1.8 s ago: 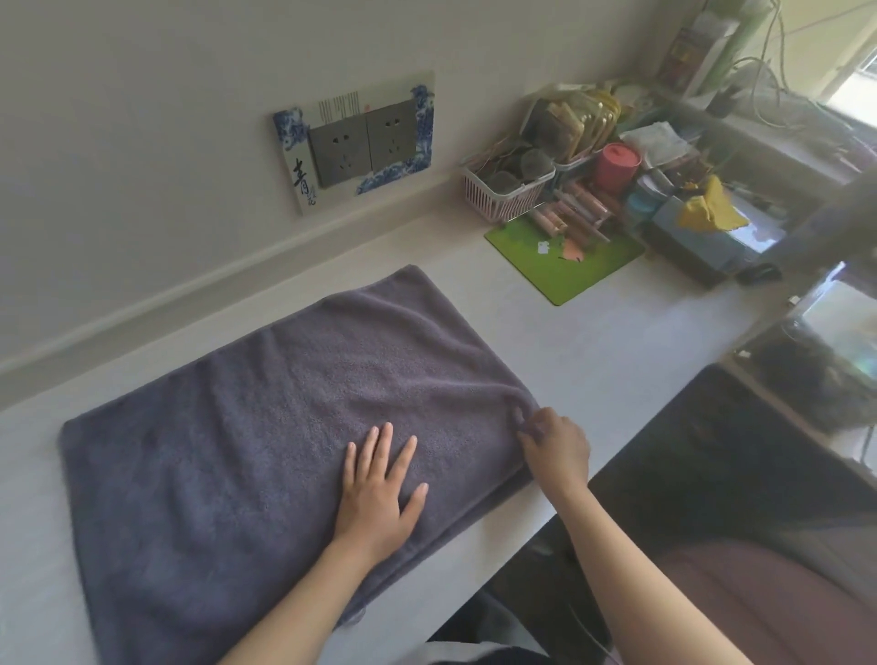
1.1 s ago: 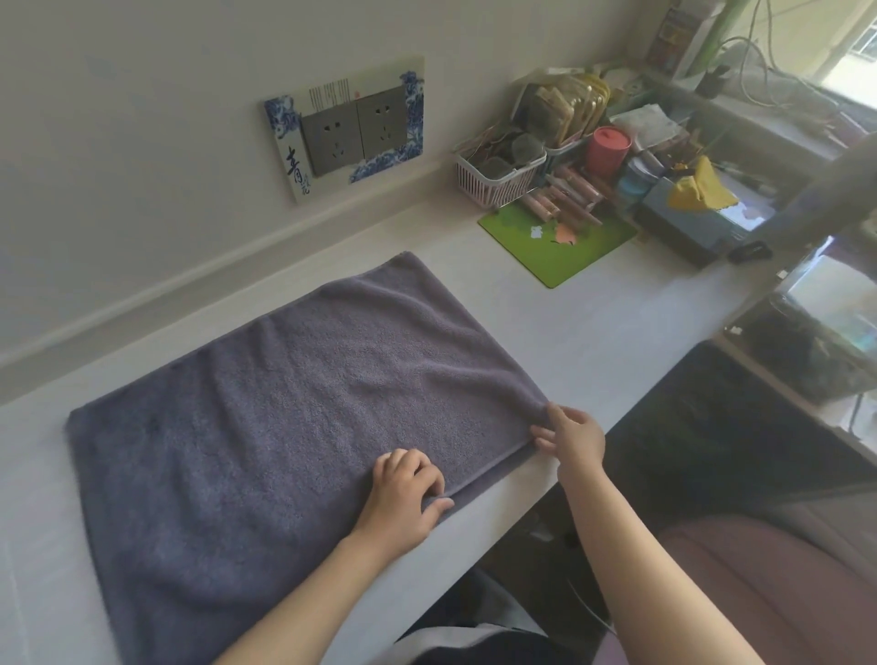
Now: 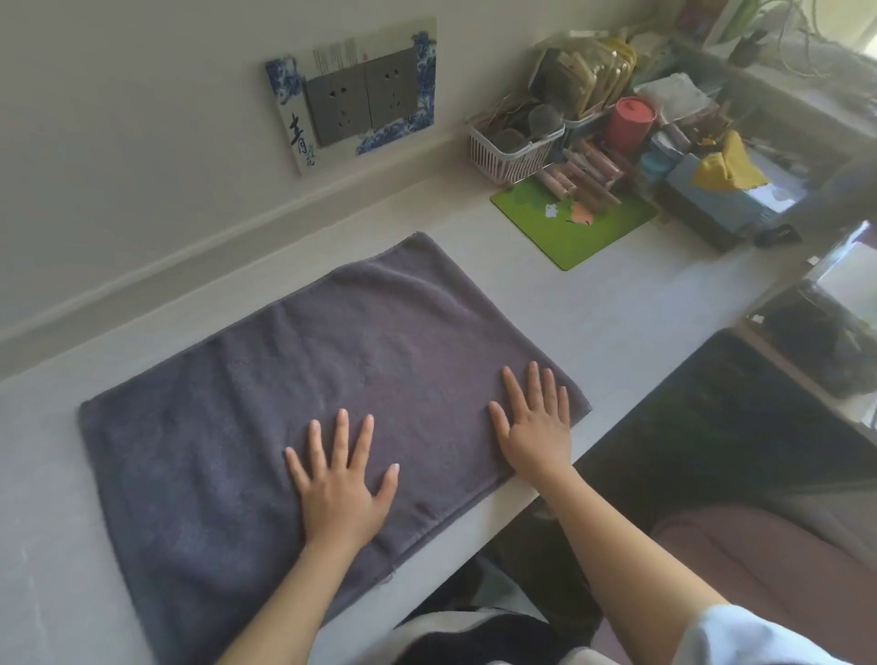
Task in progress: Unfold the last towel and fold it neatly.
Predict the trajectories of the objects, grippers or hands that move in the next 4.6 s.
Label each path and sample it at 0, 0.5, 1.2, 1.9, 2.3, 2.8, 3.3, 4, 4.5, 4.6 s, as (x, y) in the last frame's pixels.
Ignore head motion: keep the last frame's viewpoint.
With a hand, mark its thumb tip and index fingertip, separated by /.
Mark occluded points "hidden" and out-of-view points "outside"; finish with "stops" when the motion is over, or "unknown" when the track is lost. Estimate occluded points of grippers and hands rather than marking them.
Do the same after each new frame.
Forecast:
purple-gray towel: (318, 431) (328, 431) (325, 431) (321, 404) (319, 409) (332, 418) (300, 455) (292, 454) (336, 499) (342, 493)
left hand: (386, 470)/(358, 431) (309, 532)/(281, 489) (277, 464)/(265, 437) (238, 396)/(208, 375) (200, 403)/(187, 381) (229, 519)/(245, 489) (191, 614)/(209, 618) (224, 606)/(243, 578) (245, 608)/(225, 603) (261, 585)/(246, 576)
right hand: (495, 400)/(510, 364) (401, 430)/(403, 392) (312, 435)/(310, 408) (390, 260)/(400, 235) (359, 442)/(353, 414) (337, 486)/(325, 452) outside/(237, 628) (256, 619)/(266, 627) (408, 588)/(413, 614) (427, 558)/(438, 584)

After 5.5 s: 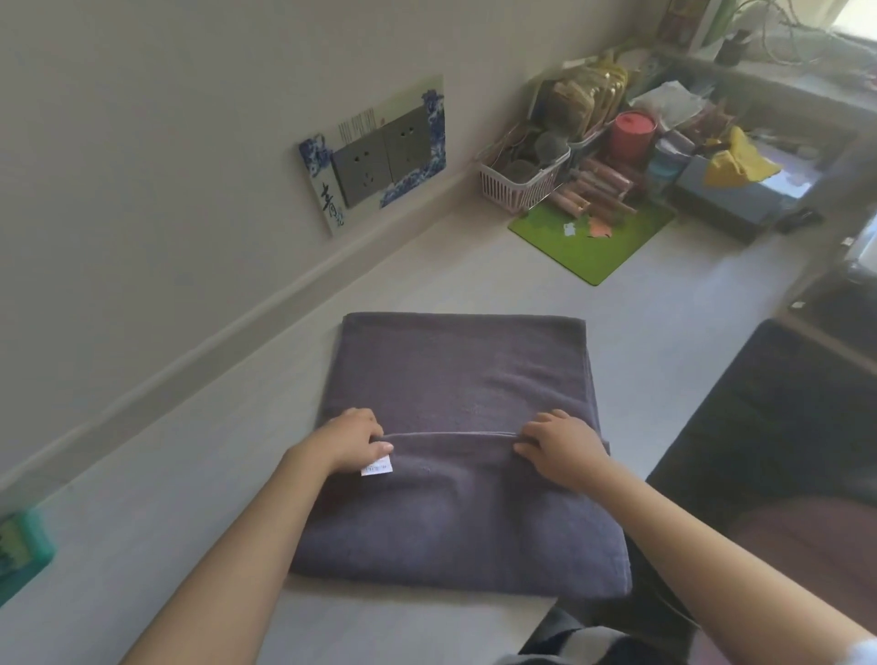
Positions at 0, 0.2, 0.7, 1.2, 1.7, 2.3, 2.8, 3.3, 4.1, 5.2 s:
purple-gray towel: (462, 452) (463, 450) (458, 454) (463, 448) (456, 449) (458, 453) (457, 454) (454, 493) (435, 457) (447, 448)
left hand: (390, 443)/(375, 452) (389, 442)/(368, 450) (381, 441)/(359, 453) (385, 417)/(376, 416) (407, 459)/(401, 436) (407, 543)/(407, 510) (403, 571)/(410, 538) (431, 606)/(416, 601) (395, 404)/(375, 413) (329, 464)/(287, 460)
right hand: (515, 437)/(522, 434) (513, 438)/(526, 435) (516, 446)/(534, 450) (537, 424)/(543, 430) (534, 447)/(534, 428) (522, 505)/(520, 481) (479, 568)/(479, 550) (498, 580)/(507, 574) (448, 394)/(463, 375) (465, 409)/(468, 373)

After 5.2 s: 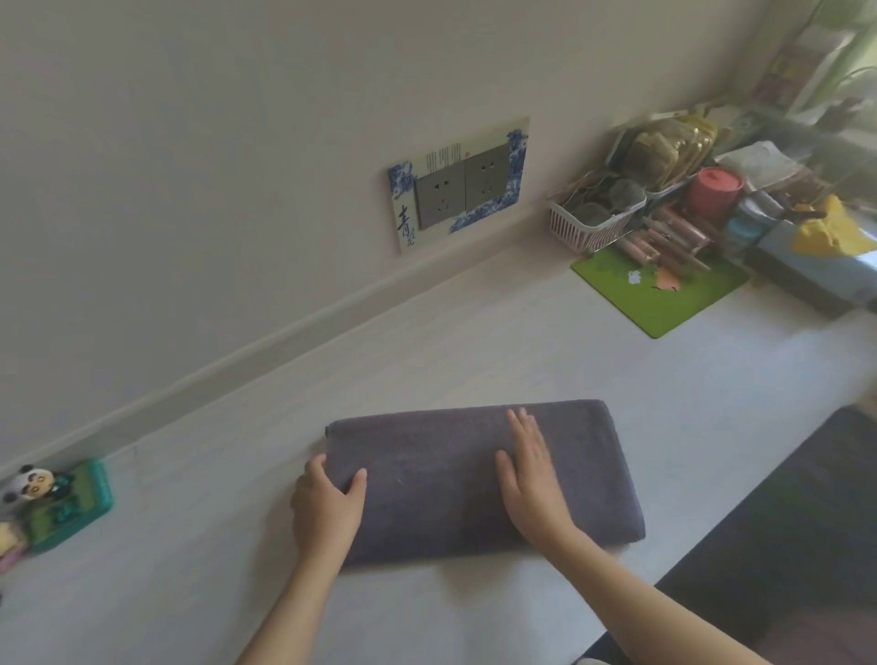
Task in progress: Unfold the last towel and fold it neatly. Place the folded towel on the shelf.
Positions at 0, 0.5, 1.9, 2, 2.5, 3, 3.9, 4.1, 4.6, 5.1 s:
purple-gray towel: (480, 480) (481, 485) (580, 464) (579, 464) (572, 470) (561, 475) outside hidden hidden hidden
left hand: (363, 472)/(324, 460) (376, 461)/(361, 462) (618, 428)/(594, 390) (587, 431)/(573, 395) (569, 464)/(543, 427) (531, 471)/(481, 455) outside unknown
right hand: (504, 444)/(512, 408) (474, 482)/(480, 456) (625, 474)/(624, 462) (623, 476)/(623, 455) (622, 460)/(612, 402) (612, 467)/(615, 462) outside unknown

